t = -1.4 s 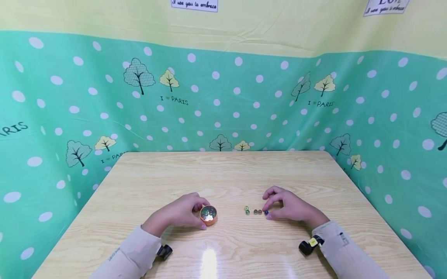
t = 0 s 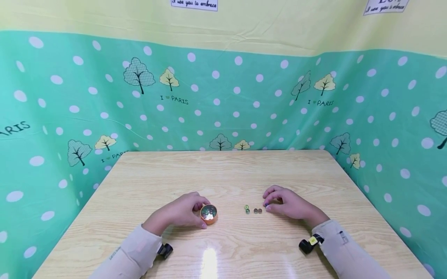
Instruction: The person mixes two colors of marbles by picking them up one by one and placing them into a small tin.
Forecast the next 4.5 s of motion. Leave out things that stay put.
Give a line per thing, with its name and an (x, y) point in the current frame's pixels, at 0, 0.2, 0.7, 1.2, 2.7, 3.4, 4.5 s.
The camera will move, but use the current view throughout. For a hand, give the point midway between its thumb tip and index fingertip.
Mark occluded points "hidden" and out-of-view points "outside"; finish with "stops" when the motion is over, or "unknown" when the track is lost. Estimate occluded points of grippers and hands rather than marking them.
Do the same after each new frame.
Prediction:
dark blue marble: (266, 207) (266, 206) (266, 205) (265, 202) (255, 196) (244, 191) (228, 191)
right hand: (263, 208) (263, 208) (263, 207) (262, 204) (253, 201) (242, 196) (225, 195)

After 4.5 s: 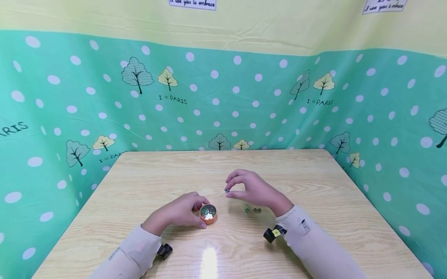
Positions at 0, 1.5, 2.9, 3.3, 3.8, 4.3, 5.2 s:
dark blue marble: (227, 191) (214, 201) (211, 211) hidden hidden hidden hidden
right hand: (224, 195) (210, 206) (207, 215) (211, 209) (219, 205) (229, 205) (244, 205)

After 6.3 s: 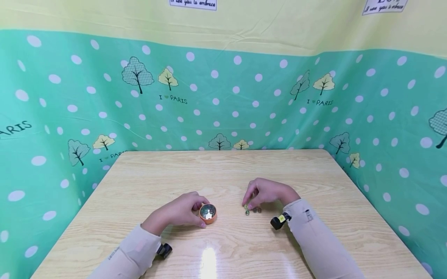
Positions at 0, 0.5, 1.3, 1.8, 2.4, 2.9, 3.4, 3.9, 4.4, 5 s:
light green glass marble: (247, 207) (245, 200) (240, 183) (234, 181) (228, 187) (222, 191) (218, 196) (214, 201) (212, 206) (211, 210)
right hand: (244, 208) (243, 201) (237, 184) (231, 184) (225, 190) (219, 195) (215, 199) (211, 204) (208, 210) (208, 212)

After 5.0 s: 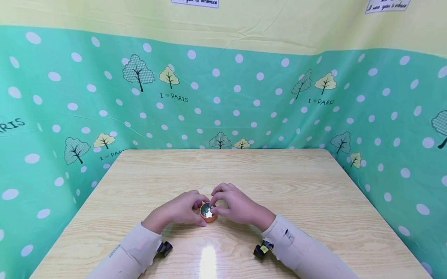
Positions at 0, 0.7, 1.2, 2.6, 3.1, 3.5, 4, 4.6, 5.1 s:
right hand: (208, 211) (209, 213) (209, 212) (236, 212) (248, 214) (248, 216) (246, 216) stops

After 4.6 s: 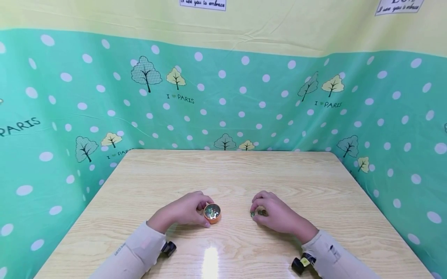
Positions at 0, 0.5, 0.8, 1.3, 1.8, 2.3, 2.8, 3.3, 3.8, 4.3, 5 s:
green glass marble: (253, 214) (251, 213) (248, 212) (243, 208) (239, 205) (234, 205) (227, 203) (222, 200) (221, 204) (219, 207) (217, 207)
right hand: (251, 219) (248, 217) (245, 216) (240, 211) (236, 209) (231, 208) (224, 206) (220, 204) (219, 207) (216, 210) (215, 210)

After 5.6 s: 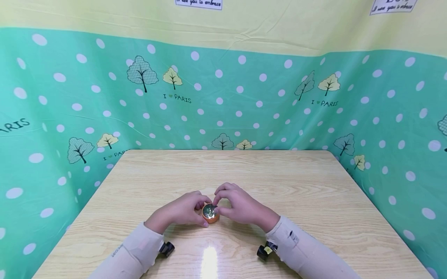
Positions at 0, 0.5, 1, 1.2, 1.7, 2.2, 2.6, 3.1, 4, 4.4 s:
right hand: (212, 211) (214, 209) (220, 210) (222, 211) (228, 213) (237, 215) (243, 215) (251, 216) (255, 216) (255, 216)

